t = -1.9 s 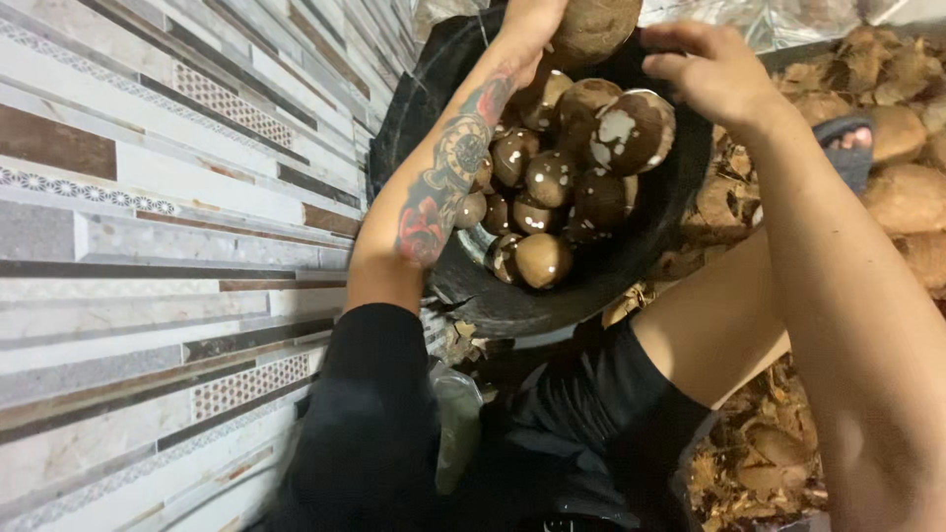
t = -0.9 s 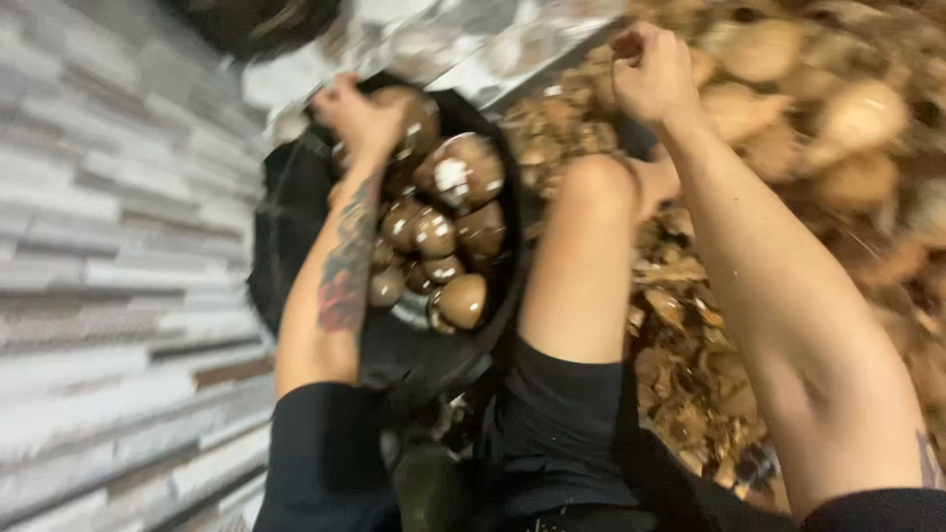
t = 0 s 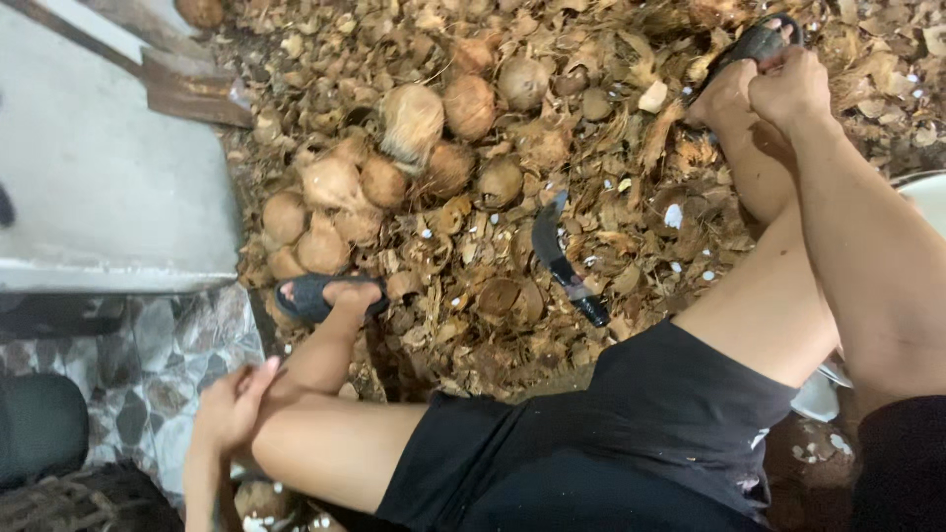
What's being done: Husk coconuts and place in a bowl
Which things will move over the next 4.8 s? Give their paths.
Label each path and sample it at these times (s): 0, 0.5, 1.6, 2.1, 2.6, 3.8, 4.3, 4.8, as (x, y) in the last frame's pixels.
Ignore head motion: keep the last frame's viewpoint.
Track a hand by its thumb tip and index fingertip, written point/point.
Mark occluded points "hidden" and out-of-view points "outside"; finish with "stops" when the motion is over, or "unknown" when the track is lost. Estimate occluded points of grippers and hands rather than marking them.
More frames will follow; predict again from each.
hollow fibrous coconut shell: (542, 145) (542, 145) (553, 147) (527, 166) (472, 284) (494, 290) (563, 179) (597, 89)
left hand: (272, 368)/(263, 397) (247, 454)/(255, 437) (381, 283)/(385, 298) (365, 291)/(345, 264) (475, 325)/(461, 260) (516, 308)/(484, 267) (451, 315)/(442, 274) (397, 290)/(382, 260)
right hand: (750, 74)/(761, 79) (603, 110)/(588, 107) (545, 180)/(568, 141) (524, 191)/(562, 129) (464, 328)/(486, 248) (502, 280)/(501, 263) (583, 175)/(587, 172) (591, 78)/(604, 68)

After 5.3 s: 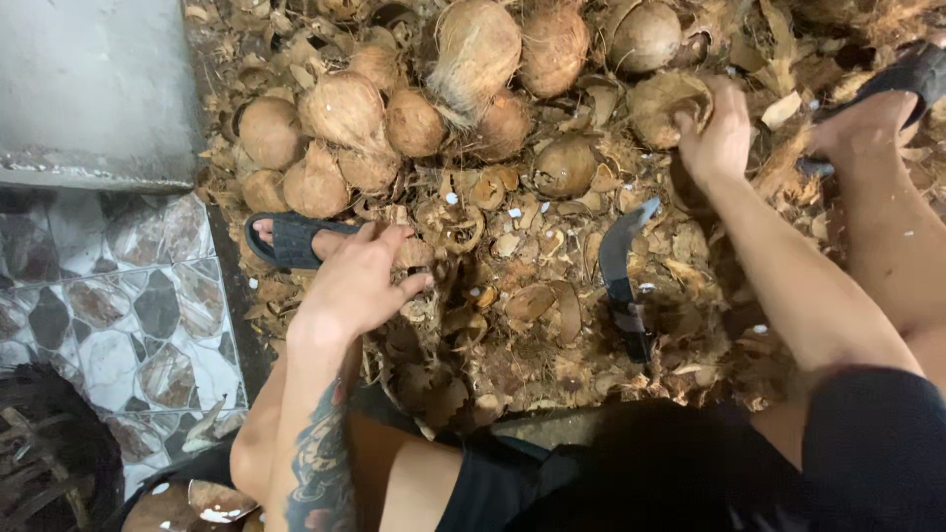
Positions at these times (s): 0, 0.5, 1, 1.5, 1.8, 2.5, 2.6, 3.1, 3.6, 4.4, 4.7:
curved black machete: (618, 284) (626, 268) (417, 103) (439, 115) (447, 123) stops
left hand: (433, 289)/(411, 237) (396, 279)/(378, 236) (331, 299)/(317, 248) (340, 304)/(331, 259) (383, 277)/(367, 273) (514, 308)/(481, 296) (522, 300)/(482, 289) (520, 288)/(491, 286) (551, 300)/(515, 284) (543, 292)/(514, 284) (546, 287)/(521, 284)
right hand: (685, 123)/(709, 93) (616, 324)/(642, 318) (478, 142)/(478, 120) (465, 148)/(474, 108) (551, 175)/(556, 163) (605, 228)/(620, 225) (598, 228)/(618, 220) (600, 215)/(609, 222) (602, 241)/(606, 240) (577, 252)/(584, 260) (587, 257)/(589, 270)

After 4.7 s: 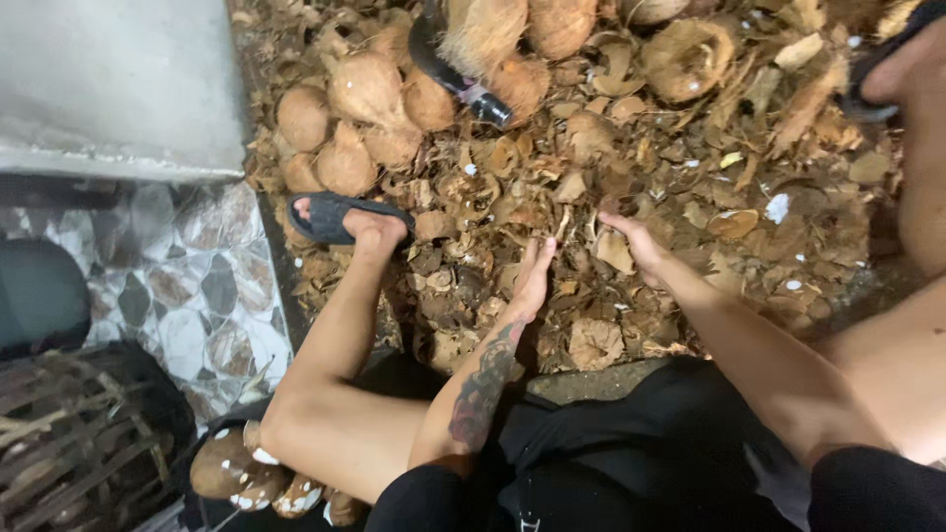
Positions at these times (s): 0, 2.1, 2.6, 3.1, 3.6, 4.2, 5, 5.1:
bunch of coconut shell scraps: hidden hidden hidden (630, 281) (622, 285) (609, 287) (644, 241) (672, 210)
left hand: (555, 241)/(536, 245) (394, 229)/(380, 224) (537, 284)/(524, 277) (560, 291)/(531, 286) (525, 287)/(530, 285) (544, 294)/(532, 290) (591, 215)/(566, 231) (621, 171)/(585, 196)
right hand: (599, 212)/(604, 228) (731, 206)/(765, 216) (702, 211)/(711, 226) (687, 224)/(677, 238) (699, 234)/(684, 239) (663, 225)/(642, 231) (696, 176)/(657, 190) (747, 134)/(698, 149)

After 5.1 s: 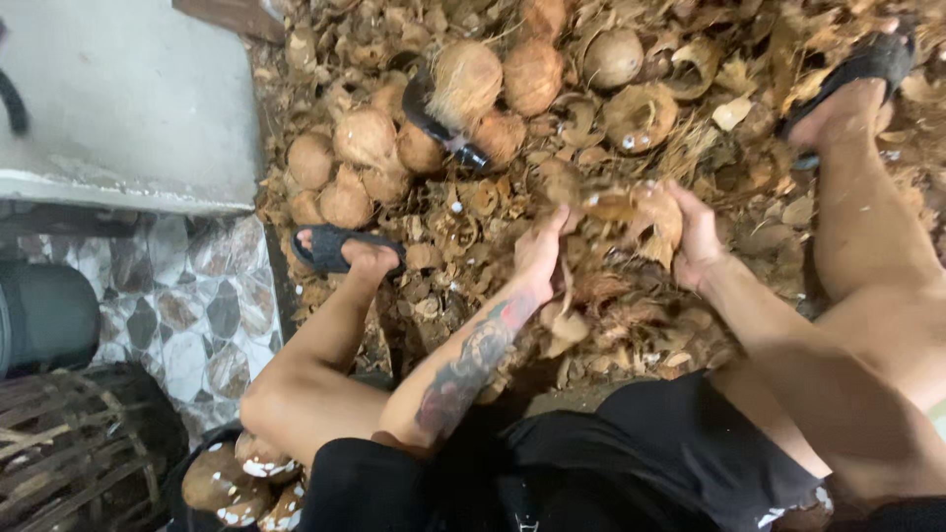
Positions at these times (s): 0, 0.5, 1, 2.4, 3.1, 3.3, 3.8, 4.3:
bunch of coconut shell scraps: (621, 244) outside hidden hidden hidden hidden hidden hidden
left hand: (572, 209)/(550, 231) outside outside (476, 262)/(451, 262) (474, 269)/(451, 281) (479, 275)/(451, 281) (481, 281)/(451, 284) (476, 268)/(449, 274)
right hand: (677, 180)/(642, 191) outside outside (535, 193)/(511, 167) (544, 246)/(542, 212) (550, 231)/(556, 199) (548, 205)/(544, 168) (532, 239)/(554, 202)

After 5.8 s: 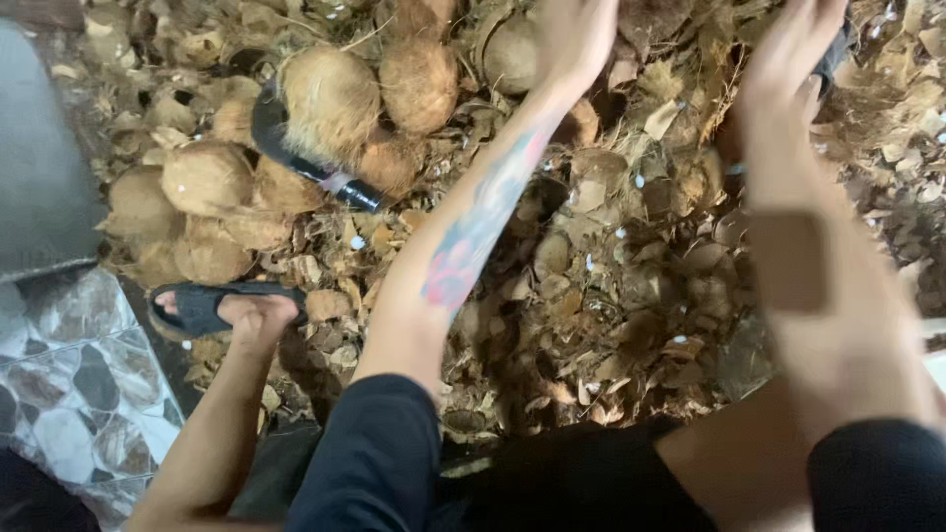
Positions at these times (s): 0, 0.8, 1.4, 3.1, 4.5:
bunch of coconut shell scraps: hidden (515, 328) (496, 338) hidden hidden
left hand: outside/(619, 4) (471, 314)/(447, 278) (467, 326)/(456, 295) (543, 77)/(564, 58) (474, 315)/(447, 289)
right hand: outside (563, 269)/(569, 288) (518, 289)/(561, 291) unknown

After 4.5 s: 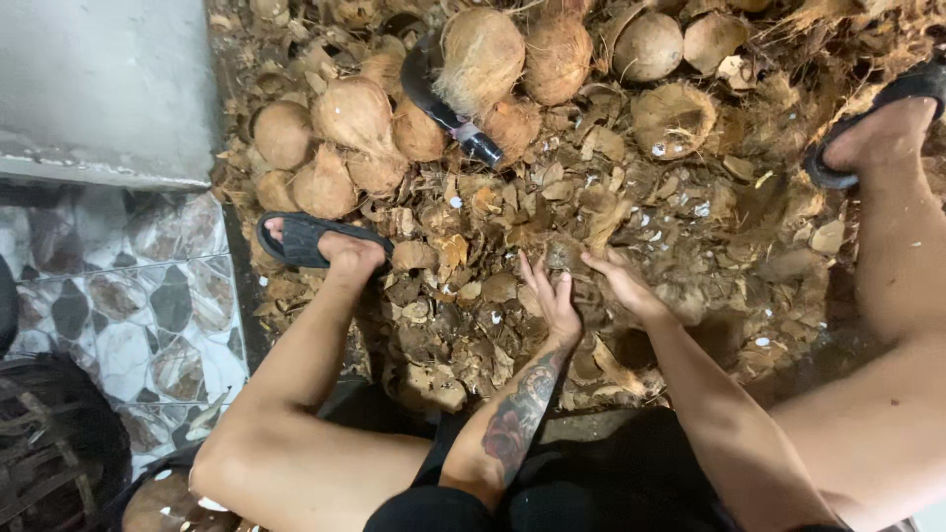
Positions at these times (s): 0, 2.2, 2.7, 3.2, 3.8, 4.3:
hollow fibrous coconut shell: (673, 121) (716, 162) (721, 264) (724, 267) stops
smooth pale round coconut: (647, 47) (656, 132) (664, 271) (661, 273) stops
large hairy tufted coconut: (479, 59) (479, 59) (479, 59) (489, 54) (604, 147) (604, 235)
reddish-brown fibrous coconut: (556, 59) (556, 59) (556, 59) (555, 58) (684, 151) (683, 218)
left hand: (570, 272)/(544, 248) (661, 184)/(654, 96) (662, 308)/(654, 248) (505, 97)/outside (617, 198)/(625, 109) (600, 229)/(592, 193)
right hand: (581, 259)/(600, 257) (740, 180)/(734, 122) outside/(920, 136) (546, 78)/(567, 13) (657, 187)/(696, 117) (650, 185)/(673, 148)

